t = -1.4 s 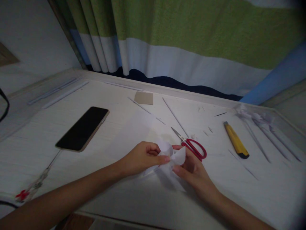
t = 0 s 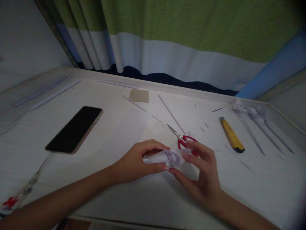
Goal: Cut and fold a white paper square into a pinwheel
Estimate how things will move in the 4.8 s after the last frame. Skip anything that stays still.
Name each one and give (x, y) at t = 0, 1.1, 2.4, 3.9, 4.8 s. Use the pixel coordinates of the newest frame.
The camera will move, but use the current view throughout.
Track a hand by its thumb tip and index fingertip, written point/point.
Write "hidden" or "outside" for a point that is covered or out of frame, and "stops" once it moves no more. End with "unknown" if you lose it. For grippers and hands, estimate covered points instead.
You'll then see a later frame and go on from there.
white paper pinwheel: (169, 158) (167, 161) (166, 163) (169, 142) (188, 117)
left hand: (168, 168)/(171, 153) (168, 178)/(171, 154) (169, 172)/(171, 160) (170, 143)/(170, 133) (192, 116)/(189, 118)
right hand: (175, 169)/(181, 154) (176, 168)/(173, 167) (175, 167)/(173, 166) (173, 149)/(172, 132) (192, 120)/(191, 112)

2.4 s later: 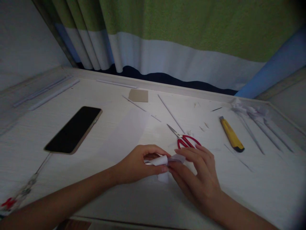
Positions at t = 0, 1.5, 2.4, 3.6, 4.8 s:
white paper pinwheel: (165, 163) (168, 141) (187, 116) (146, 66) (161, 47)
rolled white paper stick: (171, 114) (171, 114) (171, 114) (171, 114) (186, 102)
left hand: (169, 172)/(171, 160) (169, 142)/(169, 132) (192, 115)/(188, 118) (144, 67)/(144, 67) (147, 47)/(160, 45)
right hand: (175, 167)/(173, 166) (172, 149)/(171, 132) (191, 119)/(190, 112) (161, 96)/(162, 94) (159, 88)/(157, 87)

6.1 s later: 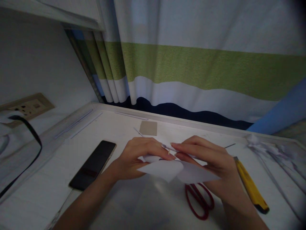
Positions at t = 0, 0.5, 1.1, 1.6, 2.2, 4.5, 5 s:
white paper pinwheel: (175, 168) (174, 163) (178, 165) (176, 176) (176, 163) (239, 143) (241, 144)
left hand: (166, 170)/(174, 162) (164, 171)/(168, 156) (166, 173)/(170, 155) (166, 173)/(174, 165) (166, 165)/(167, 154) unknown
right hand: (182, 157)/(172, 146) (188, 163)/(175, 152) (193, 167)/(176, 156) (193, 171)/(178, 161) (188, 165)/(172, 156) (249, 159)/(251, 157) unknown

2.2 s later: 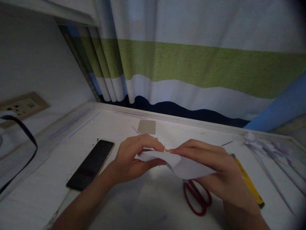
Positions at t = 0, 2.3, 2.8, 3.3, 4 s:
white paper pinwheel: (173, 162) (236, 141) (238, 141) stops
rolled white paper stick: hidden (277, 177) hidden hidden (213, 206)
right hand: (185, 165)/(169, 156) (246, 157)/(247, 154) unknown

